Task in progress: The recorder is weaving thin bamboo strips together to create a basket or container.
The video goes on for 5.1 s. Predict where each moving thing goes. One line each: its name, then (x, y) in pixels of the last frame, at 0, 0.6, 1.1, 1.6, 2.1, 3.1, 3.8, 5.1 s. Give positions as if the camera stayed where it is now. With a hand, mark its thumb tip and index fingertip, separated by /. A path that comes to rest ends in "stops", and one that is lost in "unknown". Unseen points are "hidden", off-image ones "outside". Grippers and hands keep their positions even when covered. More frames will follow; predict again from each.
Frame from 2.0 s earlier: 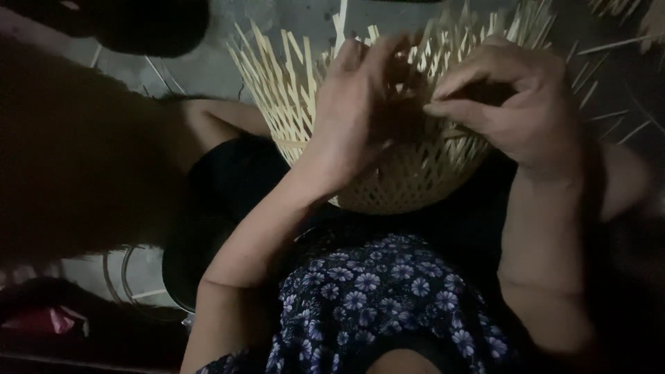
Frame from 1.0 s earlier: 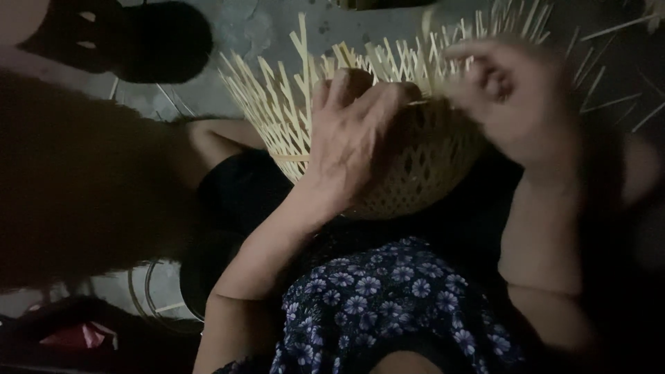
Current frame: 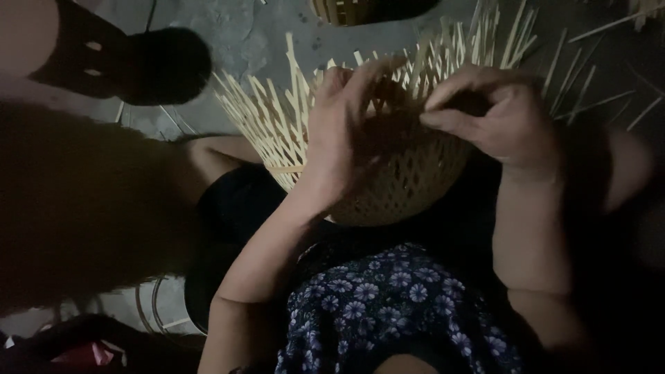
unfinished woven bamboo basket: (378, 133) (379, 129) (367, 127) (392, 130) (371, 141) (366, 146) (354, 148) (360, 146)
left hand: (374, 100)/(388, 69) (403, 101)/(403, 57) (239, 135)/(230, 117) (280, 135)/(309, 124) (301, 135)/(297, 118) (367, 154)/(358, 148) (318, 146)/(299, 115) (372, 144)/(357, 120)
right hand: (436, 124)/(434, 87) (462, 101)/(441, 81) (536, 56)/(530, 49) (533, 84)/(517, 74) (466, 80)/(463, 68) (367, 135)/(374, 119) (356, 148)/(366, 127) (384, 127)/(382, 109)

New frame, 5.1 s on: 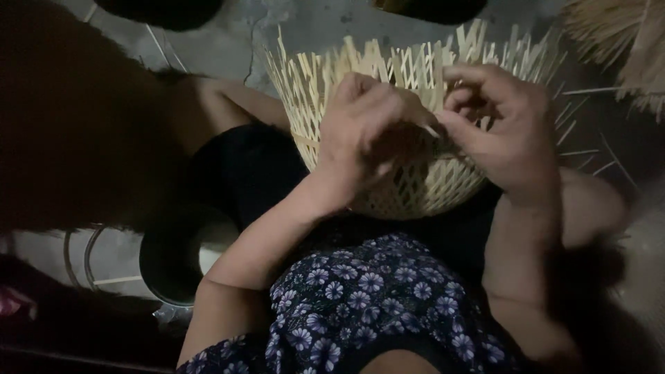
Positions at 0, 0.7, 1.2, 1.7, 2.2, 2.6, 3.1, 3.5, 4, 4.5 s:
unfinished woven bamboo basket: (409, 130) (414, 136) (418, 133) (413, 132) (413, 128) (416, 132) (418, 130) (419, 131) (418, 134) (429, 135)
left hand: (422, 131)/(421, 102) (438, 142)/(439, 113) (431, 138)/(438, 99) (430, 139)/(432, 99) (403, 147)/(395, 124) (407, 167)/(421, 141) (406, 113)/(406, 59) (392, 117)/(412, 68) (417, 116)/(435, 73) (437, 116)/(448, 69)
right hand: (437, 117)/(443, 98) (459, 110)/(469, 93) (454, 101)/(459, 99) (440, 95)/(453, 98) (448, 100)/(467, 109) (492, 102)/(499, 92) (472, 107)/(476, 89) (467, 109)/(470, 95) (460, 117)/(462, 94) (476, 126)/(481, 116)

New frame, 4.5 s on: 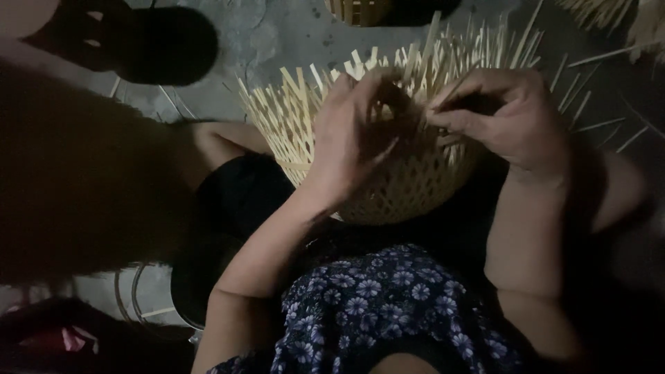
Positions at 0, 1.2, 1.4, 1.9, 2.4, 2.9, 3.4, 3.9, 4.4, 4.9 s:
unfinished woven bamboo basket: (391, 135) (379, 128) (395, 124) (385, 125) (377, 129) (377, 132) (376, 132) (378, 134) (385, 135) (388, 132)
left hand: (395, 116)/(396, 72) (258, 131)/(283, 115) (281, 120)/(306, 111) (332, 111)/(318, 82) (353, 117)/(329, 69) (367, 116)/(348, 70) (378, 121)/(365, 88) (377, 117)/(383, 81) (396, 117)/(396, 90) (395, 112)/(403, 101)
right hand: (433, 119)/(435, 109) (518, 101)/(506, 89) (520, 104)/(499, 93) (413, 102)/(416, 75) (392, 124)/(409, 112) (386, 131)/(403, 122) (401, 127)/(402, 108) (417, 130)/(419, 118) (426, 129)/(429, 117) (426, 98)/(431, 75)

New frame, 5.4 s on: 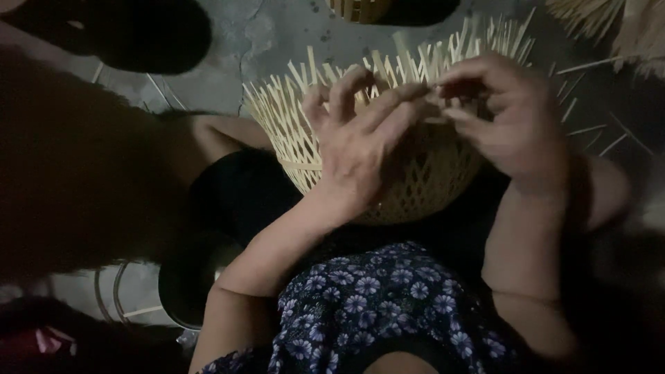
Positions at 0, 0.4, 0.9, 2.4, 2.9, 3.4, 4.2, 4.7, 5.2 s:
unfinished woven bamboo basket: (391, 135) (391, 135) (394, 138) (377, 136) (388, 134) (378, 143) (376, 152) stops
left hand: (424, 119)/(426, 94) (405, 99)/(411, 76) (398, 112)/(413, 64) (258, 136)/(285, 120) (262, 129)/(242, 115) (358, 142)/(337, 143) (371, 128)/(351, 71) (377, 147)/(368, 116) (388, 135)/(390, 116)
right hand: (438, 109)/(439, 93) (447, 119)/(451, 97) (442, 129)/(451, 118) (518, 99)/(514, 90) (521, 108)/(534, 84) (460, 109)/(470, 100) (387, 146)/(405, 144) (393, 131)/(407, 119) (411, 138)/(422, 133)

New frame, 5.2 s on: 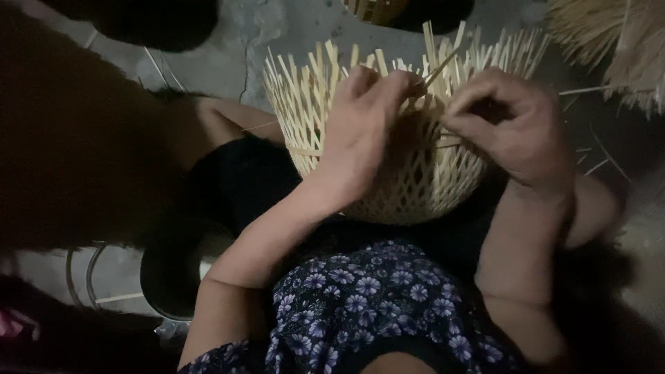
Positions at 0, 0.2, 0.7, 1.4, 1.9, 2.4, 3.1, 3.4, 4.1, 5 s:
left hand: (416, 115)/(422, 95) (425, 117)/(424, 78) (391, 119)/(374, 96) (388, 178)/(374, 167) (390, 198)/(374, 189) (382, 197)/(368, 186) (387, 118)/(386, 81) (386, 126)/(388, 94) (410, 103)/(416, 72) (440, 122)/(447, 100)
right hand: (441, 121)/(454, 116) (447, 122)/(460, 112) (449, 94)/(455, 87) (445, 90)/(452, 88) (452, 88)/(454, 88) (477, 80)/(478, 82) (433, 110)/(446, 104) (418, 117)/(447, 113) (435, 113)/(444, 101) (451, 95)/(461, 87)

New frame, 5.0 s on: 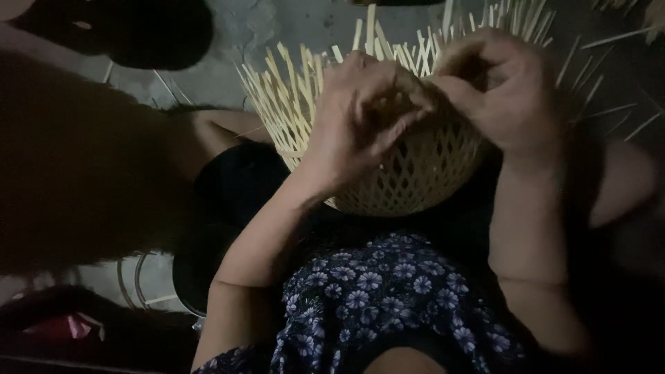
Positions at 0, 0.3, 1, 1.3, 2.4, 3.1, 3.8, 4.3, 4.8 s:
unfinished woven bamboo basket: (395, 125) (395, 126) (398, 123) (400, 126) (385, 117) (400, 119) (383, 125) (379, 125) (378, 128)
left hand: (421, 114)/(421, 92) (412, 106)/(402, 85) (415, 116)/(410, 80) (402, 106)/(418, 86) (260, 127)/(277, 105) (279, 119)/(284, 109) (363, 124)/(351, 110) (364, 129)/(357, 111) (377, 128)/(368, 105)
right hand: (435, 84)/(444, 73) (435, 98)/(446, 100) (450, 95)/(458, 89) (449, 93)/(460, 87) (554, 70)/(551, 64) (539, 83)/(522, 65) (386, 103)/(394, 73) (376, 103)/(387, 88) (390, 96)/(398, 87)

